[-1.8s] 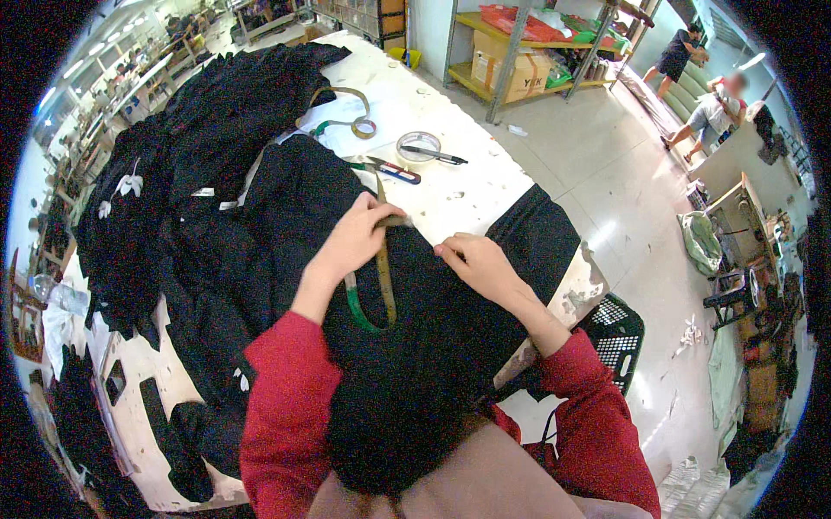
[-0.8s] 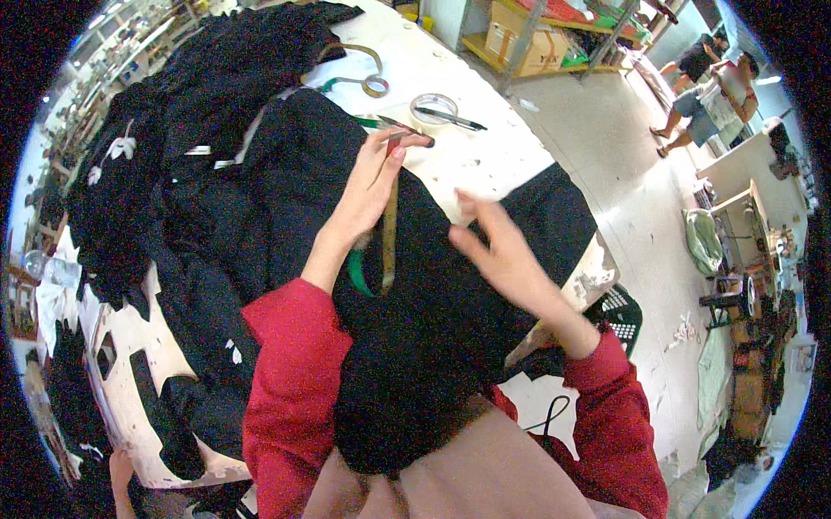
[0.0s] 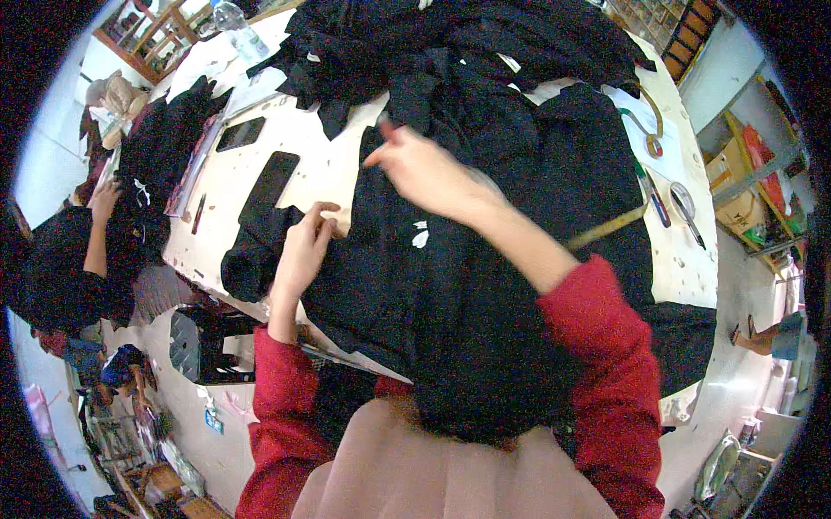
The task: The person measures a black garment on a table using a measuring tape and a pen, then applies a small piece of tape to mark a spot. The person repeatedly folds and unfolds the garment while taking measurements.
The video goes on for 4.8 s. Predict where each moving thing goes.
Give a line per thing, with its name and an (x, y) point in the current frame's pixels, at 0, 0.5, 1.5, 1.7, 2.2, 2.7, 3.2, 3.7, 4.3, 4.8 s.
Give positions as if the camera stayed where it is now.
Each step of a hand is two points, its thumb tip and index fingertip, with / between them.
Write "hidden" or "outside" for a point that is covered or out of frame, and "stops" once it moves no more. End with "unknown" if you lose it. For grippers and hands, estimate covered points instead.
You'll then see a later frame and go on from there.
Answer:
black garment: (480, 272) (461, 266) (460, 261) (459, 256) (453, 255) (454, 251) (452, 250) (458, 236) (483, 293) (483, 293)
multicolored measuring tape: (591, 235) (520, 188) (525, 192) (530, 198) (516, 199) (518, 199) (508, 187) (506, 190) (515, 252) (483, 339)
left hand: (327, 220)/(332, 210) (345, 257)/(324, 263) (347, 225)/(349, 220) (347, 227)/(345, 219) (349, 239)/(337, 231) (342, 233)/(340, 231) (347, 229)/(348, 218) (343, 229)/(344, 219) (341, 226)/(343, 217) (340, 221)/(342, 210)
right hand: (393, 164)/(373, 167) (350, 199)/(350, 198) (352, 168)/(331, 152) (363, 144)/(340, 120) (357, 198)/(355, 193) (352, 199)/(352, 196) (346, 203)/(348, 198) (351, 232)/(360, 226) (521, 254)/(524, 247) (501, 358)/(490, 349)

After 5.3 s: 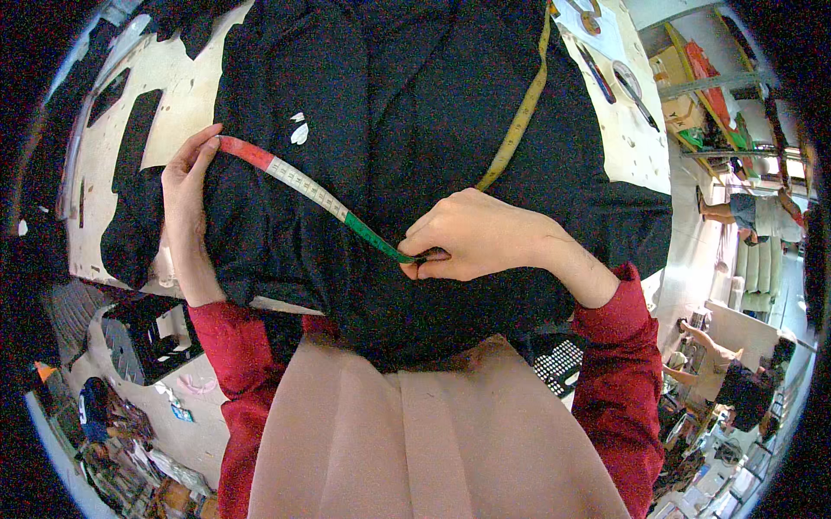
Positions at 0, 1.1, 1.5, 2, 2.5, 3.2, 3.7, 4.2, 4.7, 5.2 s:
multicolored measuring tape: (400, 257) (421, 162) (414, 175) (436, 136) (425, 152) (416, 150) (512, 155) (540, 160) (541, 158) (546, 147)
left hand: (216, 139)/(220, 126) (216, 138)/(220, 124) (216, 141)/(221, 128) (215, 143)/(218, 130) (218, 141)/(222, 129) (215, 146)/(211, 138) (360, 170)/(383, 132) (375, 190)/(393, 144) unknown
right hand: (425, 270)/(421, 264) (440, 168)/(428, 157) (424, 172)/(418, 165) (450, 153)/(437, 139) (439, 158)/(431, 141) (443, 156)/(427, 146) (424, 158)/(419, 148) (580, 169)/(576, 164) (599, 161)/(593, 157) (589, 162)/(589, 157)

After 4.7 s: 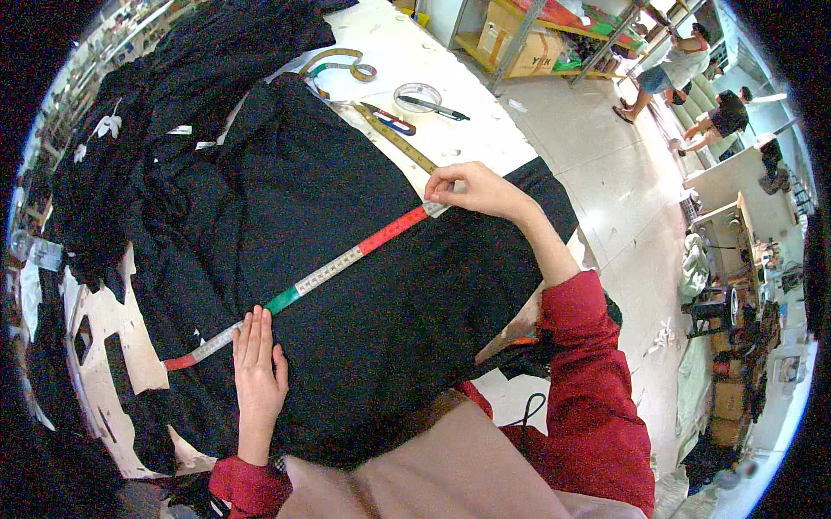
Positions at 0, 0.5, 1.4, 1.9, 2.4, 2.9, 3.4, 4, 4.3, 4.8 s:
black garment: (325, 259) (325, 259) (325, 259) (325, 259) (325, 259) (325, 259) (332, 295) (307, 233) (300, 237) (288, 277)
multicolored measuring tape: (383, 236) (379, 225) (391, 237) (391, 262) (411, 414) (452, 362) (528, 248) (535, 192) (503, 181) (463, 173)
right hand: (433, 196)/(428, 195) (421, 207)/(425, 199) (433, 220)/(434, 198) (494, 206)/(487, 191) (357, 374)/(327, 311) (414, 340)/(408, 336) (478, 364)/(460, 354) (363, 159)/(382, 166) (305, 102)/(312, 92) (280, 169)/(275, 152)

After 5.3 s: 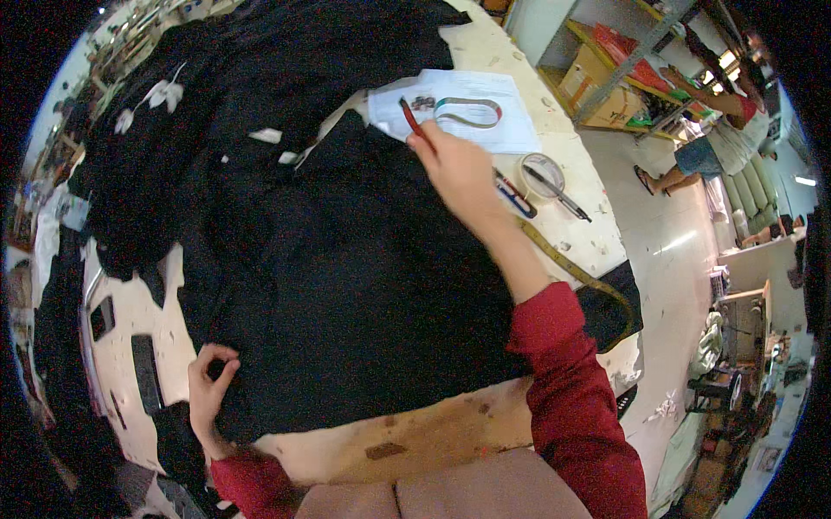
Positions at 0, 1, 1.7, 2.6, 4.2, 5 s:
black garment: (357, 292) (348, 317) (372, 341) stops
multicolored measuring tape: (578, 271) (575, 289) (525, 299) (487, 308) (460, 107) (460, 107)
black pen: (558, 192) (558, 192) (558, 192) (558, 192) (556, 198) (509, 296)
roll of masking tape: (541, 176) (541, 176) (541, 176) (541, 176) (539, 180) (437, 293)
left hand: (237, 364)/(232, 358) (239, 351)/(235, 349) (228, 345)/(225, 343) (147, 339)/(150, 331) (335, 264)/(333, 238) (428, 316)/(427, 277)
right hand: (406, 147)/(418, 141) (377, 345)/(379, 327) (489, 292)/(482, 278) (562, 295)/(553, 277) (544, 192)/(544, 185) (467, 278)/(470, 267)

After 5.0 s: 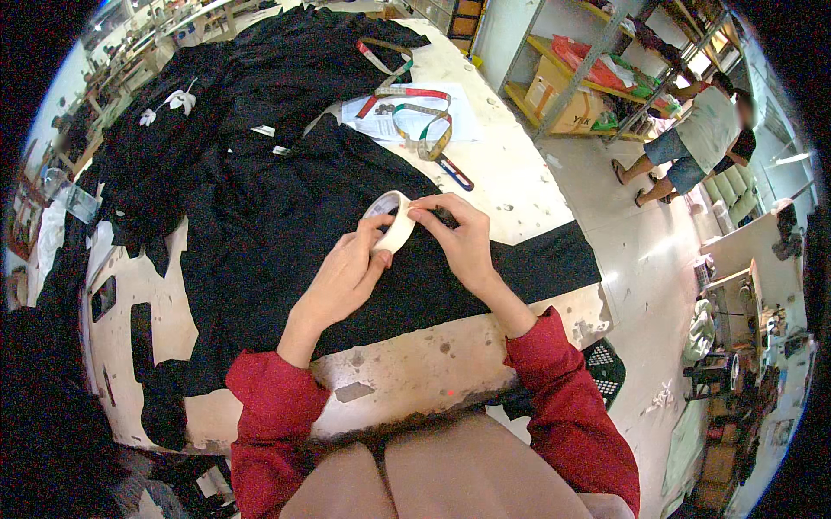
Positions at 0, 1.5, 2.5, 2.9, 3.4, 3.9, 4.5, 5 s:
black pen: (443, 215) (444, 247) (435, 239) (454, 222) (448, 225) (438, 234) (449, 224) (444, 212)
roll of masking tape: (388, 222) (389, 228) (383, 229) (379, 225) (363, 221) (376, 221) (376, 222) (368, 246)
left hand: (386, 252)/(384, 221) (382, 264)/(377, 258) (379, 258)/(373, 249) (374, 256)/(369, 249) (367, 248)/(361, 238) (375, 249)/(369, 240) (369, 253)/(368, 220) (374, 241)/(368, 251)
right hand: (414, 216)/(416, 208) (422, 244)/(413, 227) (406, 235)/(402, 216) (411, 228)/(405, 205) (407, 224)/(411, 211) (404, 234)/(404, 219) (412, 224)/(415, 217) (410, 217)/(418, 205)

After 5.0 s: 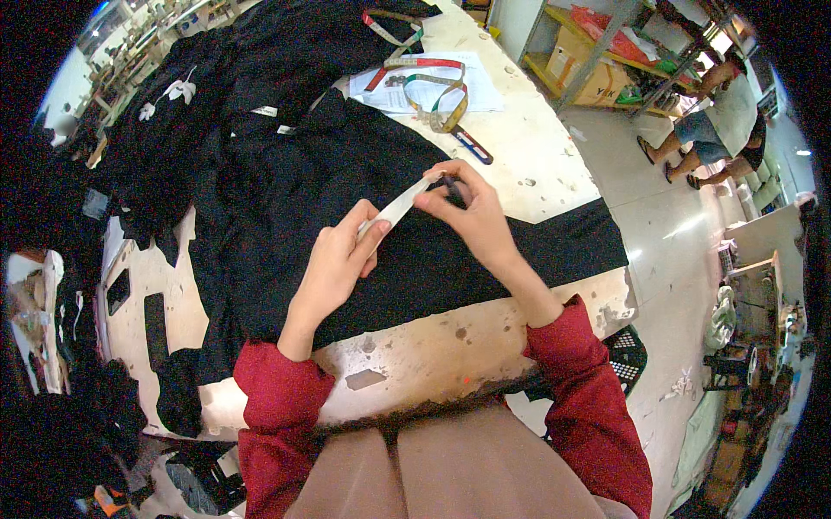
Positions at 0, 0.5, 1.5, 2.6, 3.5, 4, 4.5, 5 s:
black garment: (331, 221) (331, 221) (361, 239) (332, 311) (347, 340) stops
black pen: (453, 191) (464, 194) (472, 147) (457, 269) (441, 380) (431, 374) (439, 375) (427, 387)
roll of masking tape: (373, 230) (364, 228) (524, 167) (503, 178) stops
small piece of masking tape: (418, 191) (427, 192) (460, 97) (437, 203) (424, 387) (414, 388) (419, 382) (409, 389)
left hand: (383, 222)/(377, 233) (387, 224)/(383, 223) (342, 159)/(340, 147) (405, 360)/(394, 318) (383, 400)/(391, 376) (395, 394)/(387, 378) (392, 398)/(388, 381) (398, 396)/(390, 384)
right hand: (420, 196)/(429, 182) (415, 199)/(421, 173) (452, 158)/(470, 102) (440, 285)/(451, 198) (435, 386)/(419, 372) (422, 383)/(409, 371) (433, 381)/(413, 370) (429, 392)/(406, 380)

